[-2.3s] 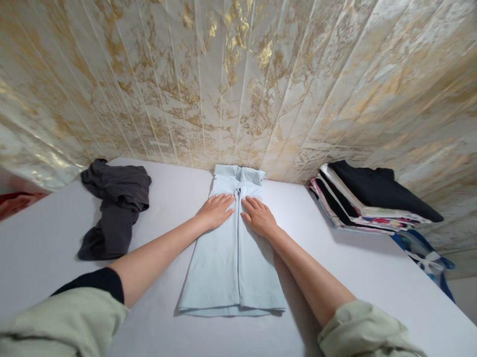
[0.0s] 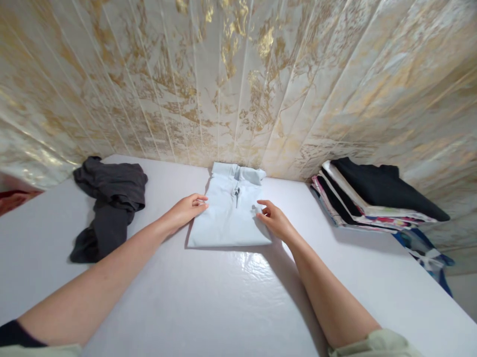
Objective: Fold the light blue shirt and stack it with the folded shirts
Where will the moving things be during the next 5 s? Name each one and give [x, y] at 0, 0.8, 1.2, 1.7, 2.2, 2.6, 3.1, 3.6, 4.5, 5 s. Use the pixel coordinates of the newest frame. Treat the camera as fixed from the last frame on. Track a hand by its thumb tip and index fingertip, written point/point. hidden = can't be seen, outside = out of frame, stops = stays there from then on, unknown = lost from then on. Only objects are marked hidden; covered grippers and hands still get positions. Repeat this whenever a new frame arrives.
left hand: [211, 205]/[209, 202] [208, 207]/[210, 195] [205, 207]/[205, 196] [208, 203]/[207, 204] [220, 209]/[222, 199] [244, 251]/[248, 229] [245, 251]/[249, 229] [243, 278]/[249, 247] [203, 208]/[200, 210] [204, 207]/[203, 212]
right hand: [257, 214]/[256, 204] [262, 217]/[259, 203] [262, 217]/[261, 204] [263, 214]/[259, 212] [264, 213]/[260, 206] [265, 211]/[263, 205] [265, 249]/[257, 243] [261, 237]/[257, 222] [265, 218]/[267, 218] [266, 216]/[265, 216]

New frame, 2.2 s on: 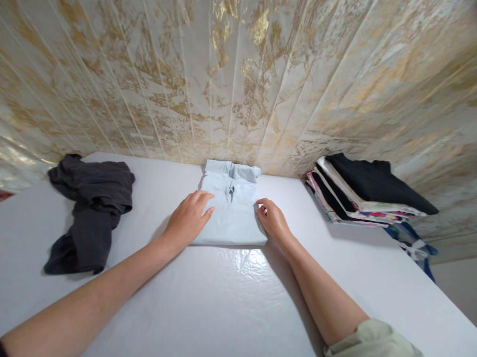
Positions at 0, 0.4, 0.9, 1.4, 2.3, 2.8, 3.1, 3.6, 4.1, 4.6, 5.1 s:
left hand: [214, 208]/[216, 198] [240, 252]/[244, 229] [240, 252]/[244, 228] [239, 280]/[245, 247] [196, 208]/[193, 211] [197, 207]/[195, 212] [193, 209]/[192, 213] [198, 205]/[197, 201] [197, 206]/[202, 203] [196, 206]/[199, 206] [194, 204]/[197, 200]
right hand: [259, 211]/[256, 204] [261, 209]/[259, 203] [262, 249]/[253, 243] [257, 237]/[253, 221] [261, 216]/[263, 216] [262, 214]/[261, 214] [261, 213]/[260, 214] [259, 213]/[260, 206] [260, 214]/[255, 211] [258, 212]/[256, 213] [257, 210]/[255, 208]

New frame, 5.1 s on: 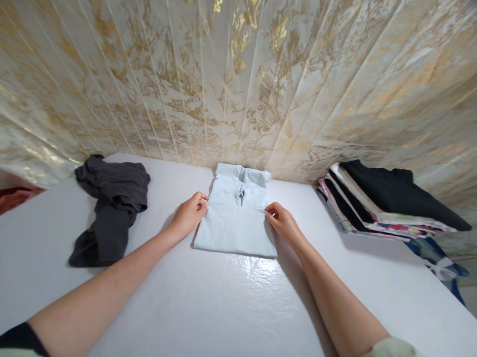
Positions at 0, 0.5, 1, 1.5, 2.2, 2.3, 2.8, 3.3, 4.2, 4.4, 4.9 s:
light blue shirt: [238, 213] [238, 212] [238, 209] [238, 209] [238, 207] [238, 207] [238, 246] [236, 255] [241, 211] [241, 216] [239, 220]
left hand: [205, 206]/[208, 202] [205, 205]/[207, 202] [235, 246]/[239, 223] [238, 259]/[246, 237] [232, 249]/[238, 245] [228, 244]/[236, 241] [229, 317]/[224, 334] [219, 273]/[213, 276] [226, 183]/[222, 190] [225, 196]/[221, 201] [217, 199]/[219, 200]
right hand: [267, 215]/[265, 213] [275, 214]/[270, 210] [250, 229]/[253, 211] [254, 222]/[255, 206] [250, 241]/[244, 242] [252, 240]/[245, 241] [255, 305]/[246, 315] [266, 267]/[259, 270] [264, 195]/[267, 199] [264, 202]/[265, 205] [265, 205]/[264, 209]

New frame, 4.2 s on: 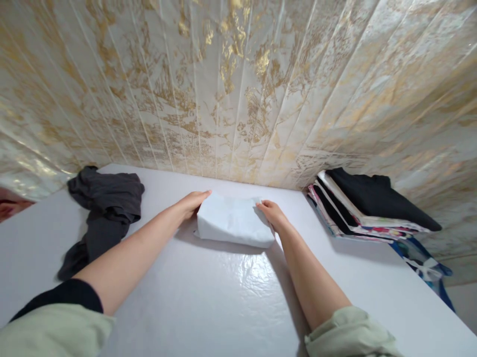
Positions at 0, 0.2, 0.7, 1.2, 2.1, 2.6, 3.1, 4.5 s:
light blue shirt: [234, 219] [235, 224] [233, 227] [233, 226] [234, 220] [234, 221] [235, 224] [230, 231]
left hand: [219, 192]/[216, 198] [218, 204]/[215, 209] [211, 207]/[213, 209] [212, 202]/[209, 203] [209, 200]/[215, 198] [202, 209]/[201, 207] [207, 233]/[203, 220] [196, 230]/[198, 218]
right hand: [256, 202]/[259, 207] [257, 210]/[258, 213] [257, 212]/[257, 216] [261, 207]/[261, 211] [261, 208]/[257, 207] [266, 211]/[264, 204] [267, 242]/[268, 227] [265, 242]/[263, 232]

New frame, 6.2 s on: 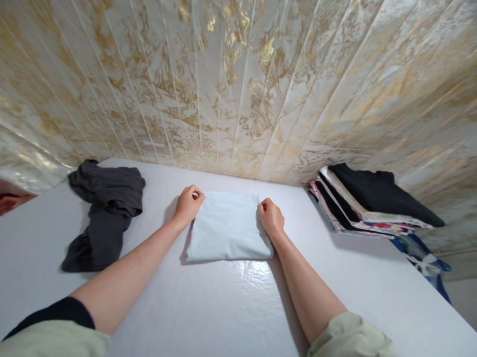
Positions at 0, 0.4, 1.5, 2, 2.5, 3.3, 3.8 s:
light blue shirt: [230, 227] [230, 228] [229, 227] [247, 171] [233, 230] [207, 314] [232, 252]
left hand: [201, 196]/[201, 198] [207, 197]/[205, 204] [206, 201]/[202, 198] [209, 168]/[212, 161] [193, 225]/[203, 223] [210, 242]/[221, 247] [217, 227]/[218, 220]
right hand: [262, 206]/[260, 207] [259, 207]/[260, 208] [255, 207]/[258, 206] [284, 178]/[287, 175] [289, 238]/[279, 233] [269, 233]/[260, 229] [262, 233]/[254, 222]

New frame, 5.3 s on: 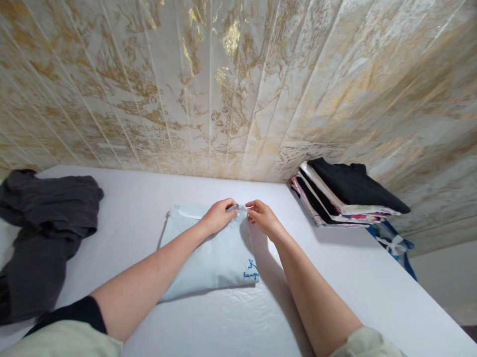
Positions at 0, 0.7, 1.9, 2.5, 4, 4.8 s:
left hand: [238, 212]/[238, 213] [238, 209]/[239, 212] [234, 215]/[231, 213] [236, 215]/[233, 214] [163, 219]/[170, 216] [169, 214]/[170, 210]
right hand: [248, 213]/[245, 208] [243, 214]/[238, 205] [243, 236]/[249, 239] [245, 218]/[244, 221] [183, 212]/[182, 202] [179, 208]/[181, 209]

